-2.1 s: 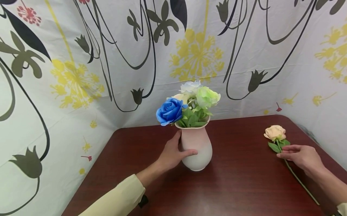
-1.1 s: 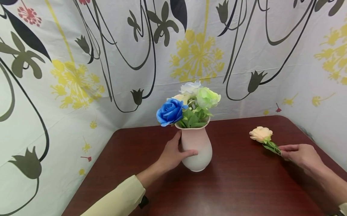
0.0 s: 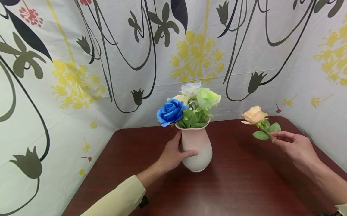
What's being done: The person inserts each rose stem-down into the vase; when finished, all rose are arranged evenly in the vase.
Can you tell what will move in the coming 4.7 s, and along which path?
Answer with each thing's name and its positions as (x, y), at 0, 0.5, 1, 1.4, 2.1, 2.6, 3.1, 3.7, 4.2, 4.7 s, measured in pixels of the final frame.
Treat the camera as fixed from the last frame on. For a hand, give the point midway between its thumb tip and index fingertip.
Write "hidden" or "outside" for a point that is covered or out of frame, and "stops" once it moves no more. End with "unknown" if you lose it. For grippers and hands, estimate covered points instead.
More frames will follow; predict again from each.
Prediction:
peach rose with green stem: (266, 130) (268, 121) (268, 116) (267, 113) (267, 105) (265, 97) (267, 87) (270, 75) (253, 78) (233, 90)
right hand: (273, 137) (270, 131) (267, 127) (268, 123) (264, 115) (261, 107) (263, 96) (265, 82) (248, 88) (229, 100)

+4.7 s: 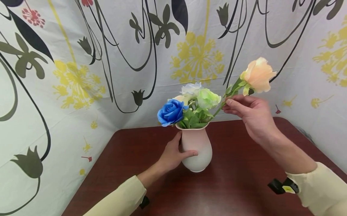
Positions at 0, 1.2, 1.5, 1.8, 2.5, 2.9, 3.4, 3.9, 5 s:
peach rose with green stem: (233, 91) (227, 92) (224, 92) (224, 92) (222, 93) (221, 94) (220, 93) (219, 92) (215, 107)
right hand: (229, 100) (223, 102) (220, 103) (221, 102) (219, 103) (217, 105) (217, 104) (216, 103) (210, 116)

